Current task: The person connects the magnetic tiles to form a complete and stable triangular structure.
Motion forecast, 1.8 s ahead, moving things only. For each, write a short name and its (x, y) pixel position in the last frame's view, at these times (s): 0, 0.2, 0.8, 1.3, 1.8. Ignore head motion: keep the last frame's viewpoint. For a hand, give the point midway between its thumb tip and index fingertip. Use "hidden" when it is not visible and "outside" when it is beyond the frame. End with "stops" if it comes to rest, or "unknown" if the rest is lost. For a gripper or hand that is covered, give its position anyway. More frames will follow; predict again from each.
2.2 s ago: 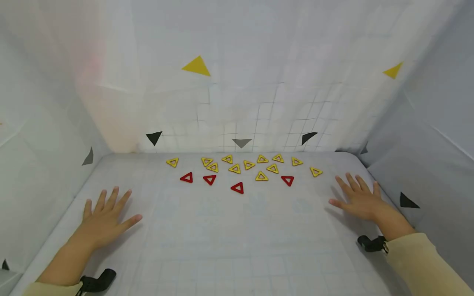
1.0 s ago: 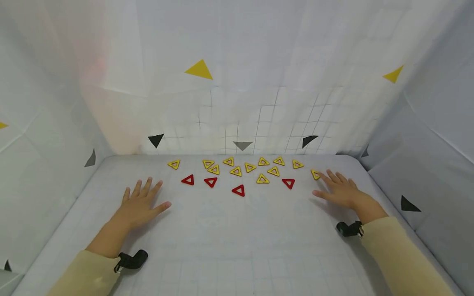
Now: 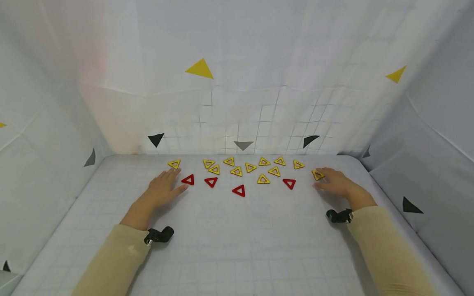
left hand: (188, 178) (190, 178) (196, 179) (196, 182) (193, 189)

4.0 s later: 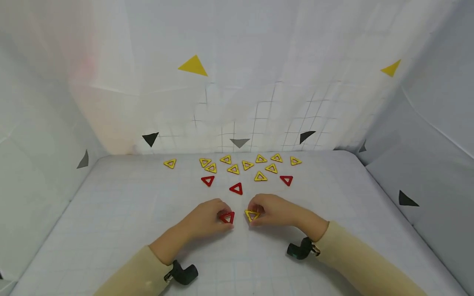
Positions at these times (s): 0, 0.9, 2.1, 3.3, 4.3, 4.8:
red triangular magnetic tile: (228, 218) (231, 220) (236, 221) stops
left hand: (236, 221) (237, 222) (239, 223) (219, 200) (175, 162) (176, 164)

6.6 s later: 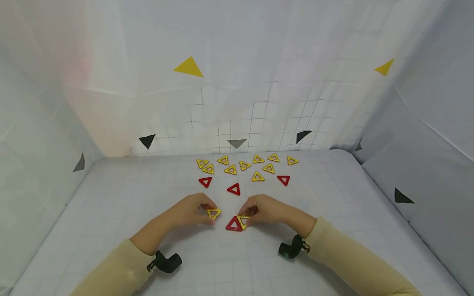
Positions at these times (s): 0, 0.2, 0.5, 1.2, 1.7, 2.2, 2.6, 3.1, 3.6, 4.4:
yellow triangular magnetic tile: (214, 214) (218, 217) (222, 219) stops
yellow triangular magnetic tile: (258, 177) (258, 177) (258, 177) (258, 177) (258, 177) (258, 177) (258, 177) (257, 177) (258, 178) (260, 202)
left hand: (221, 216) (225, 220) (230, 223) stops
right hand: (247, 221) (247, 221) (246, 220) (246, 219) (246, 217) (246, 218) (256, 195) (260, 177) (261, 178) (266, 202)

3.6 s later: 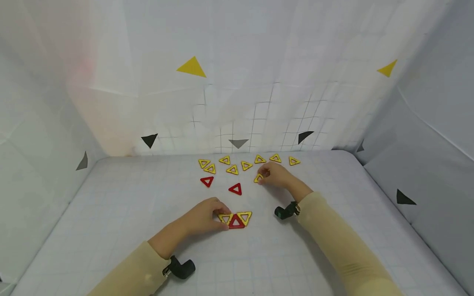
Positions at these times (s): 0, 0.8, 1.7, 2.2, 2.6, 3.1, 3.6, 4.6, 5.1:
yellow triangular magnetic tile: (259, 178) (262, 202) (255, 225) (251, 230) (243, 232) stops
right hand: (263, 178) (267, 202) (263, 223) (256, 232) (250, 233) (252, 230) (252, 229) (252, 216) (252, 217)

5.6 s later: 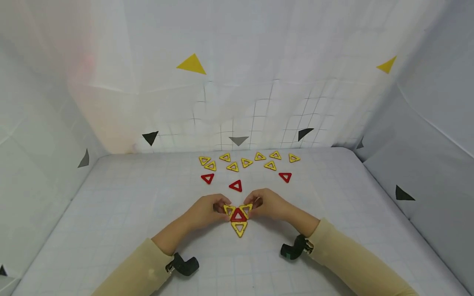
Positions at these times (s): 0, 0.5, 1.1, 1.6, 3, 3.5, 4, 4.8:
yellow triangular magnetic tile: (239, 228) (239, 226) (239, 226) (239, 226) (239, 226) (239, 225) (239, 225) (238, 214)
right hand: (250, 211) (248, 209) (247, 209) (246, 210) (245, 213) (244, 218) (242, 220) (242, 213)

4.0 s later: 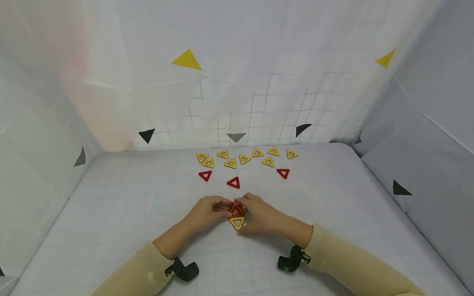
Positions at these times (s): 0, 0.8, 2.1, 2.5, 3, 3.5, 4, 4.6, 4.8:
yellow triangular magnetic tile: (237, 222) (236, 211) stops
right hand: (240, 217) (240, 211) (242, 208) stops

